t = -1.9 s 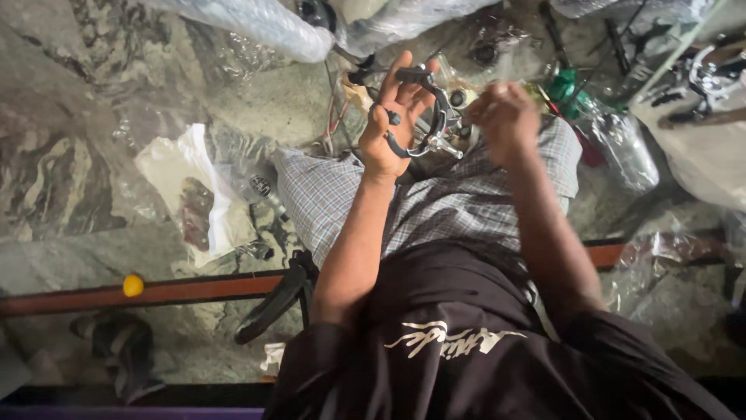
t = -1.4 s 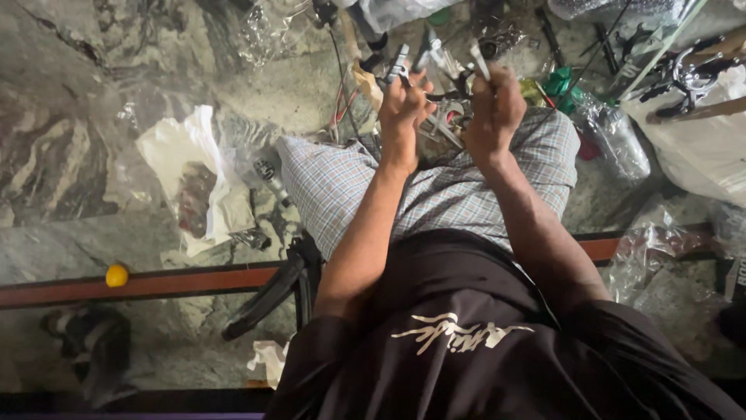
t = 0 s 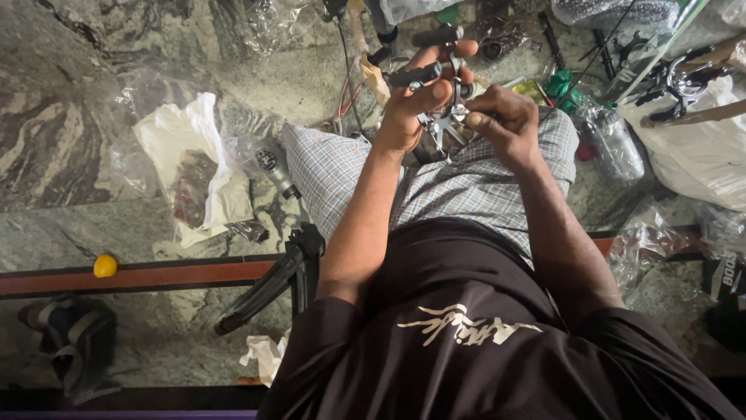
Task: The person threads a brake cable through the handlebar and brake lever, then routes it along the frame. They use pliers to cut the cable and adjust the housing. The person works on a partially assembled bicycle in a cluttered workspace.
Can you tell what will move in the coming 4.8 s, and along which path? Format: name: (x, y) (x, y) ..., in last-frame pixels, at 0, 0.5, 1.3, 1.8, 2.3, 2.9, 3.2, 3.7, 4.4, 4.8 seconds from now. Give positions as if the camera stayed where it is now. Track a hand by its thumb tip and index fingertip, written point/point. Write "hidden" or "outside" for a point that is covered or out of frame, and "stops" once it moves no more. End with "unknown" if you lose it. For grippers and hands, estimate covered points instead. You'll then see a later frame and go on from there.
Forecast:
bicycle brake caliper: (441, 84) (430, 84) (435, 75) (444, 80) (445, 82) (422, 84) (441, 83) (430, 72) stops
small silver wrench: (466, 112) (466, 117) (464, 124) hidden hidden hidden hidden (474, 96) stops
left hand: (441, 86)/(459, 40) (467, 95)/(433, 27) (480, 82)/(422, 40) (483, 98)/(419, 47) (484, 100)/(430, 38) (441, 80)/(439, 80) (458, 72)/(460, 76) (465, 79)/(443, 73) (452, 70)/(445, 68) (456, 68)/(448, 67)
right hand: (471, 117)/(470, 113) (457, 112)/(454, 119) (470, 138)/(462, 112) (463, 137)/(457, 133) (462, 137)/(453, 131) (454, 127)/(445, 109) (463, 103)/(457, 98) (469, 99)/(471, 110) (453, 115)/(450, 108) (457, 99)/(454, 103)

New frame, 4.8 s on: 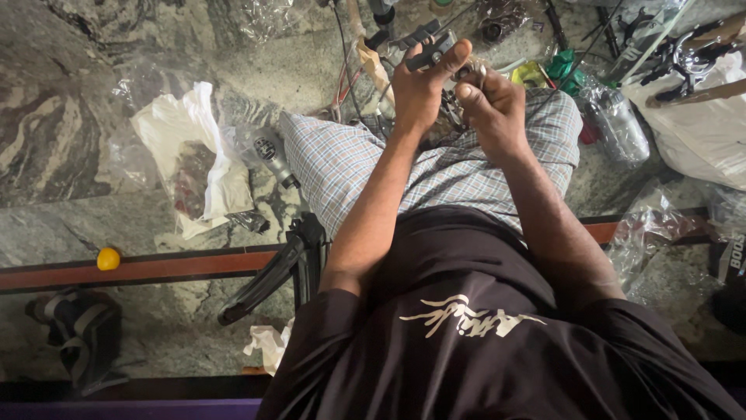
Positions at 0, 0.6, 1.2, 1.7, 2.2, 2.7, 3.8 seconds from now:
bicycle brake caliper: (434, 56) (430, 54) (410, 46) (406, 34) (361, 41) (352, 48) (385, 72)
small silver wrench: (480, 78) (476, 88) (462, 97) (470, 96) (652, 127) (561, 20) (563, 24)
black brake cable: (457, 16) (457, 16) (457, 16) (457, 16) (457, 16) (457, 16) (485, 22)
left hand: (462, 52)/(452, 51) (454, 52)/(445, 43) (452, 47)/(432, 32) (455, 38)/(412, 23) (392, 37)/(371, 21) (382, 47)/(365, 37) (416, 71)/(403, 58)
right hand: (461, 85)/(459, 90) (457, 103)/(462, 107) (447, 108)/(452, 110) (451, 115)/(449, 105) (636, 93)/(597, 95) (549, 17)/(542, 6) (560, 16)/(559, 2)

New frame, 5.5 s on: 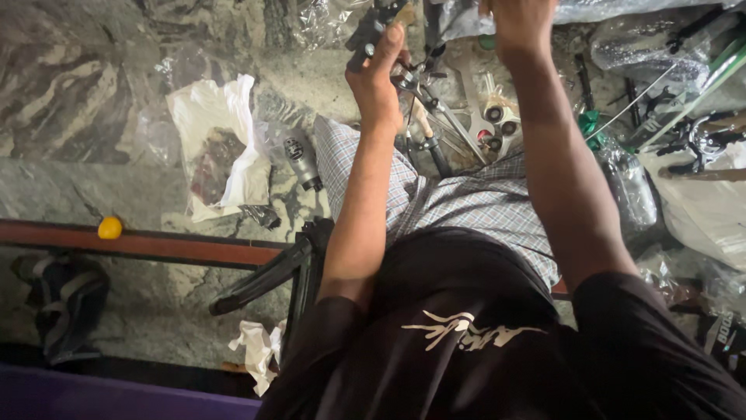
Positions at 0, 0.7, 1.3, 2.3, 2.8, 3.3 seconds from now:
bicycle brake caliper: (379, 41) (377, 54) (379, 65) (378, 50) (380, 50) (385, 51)
left hand: (397, 36)/(398, 32) (339, 14)/(359, 12) (355, 36)/(363, 42) (389, 34)/(392, 30) (393, 36)/(378, 19) (401, 31)/(397, 38)
right hand: outside (448, 104)/(447, 86) (446, 107)/(442, 91) (445, 105)/(445, 86) (441, 104)/(443, 91) (436, 100)/(445, 84)

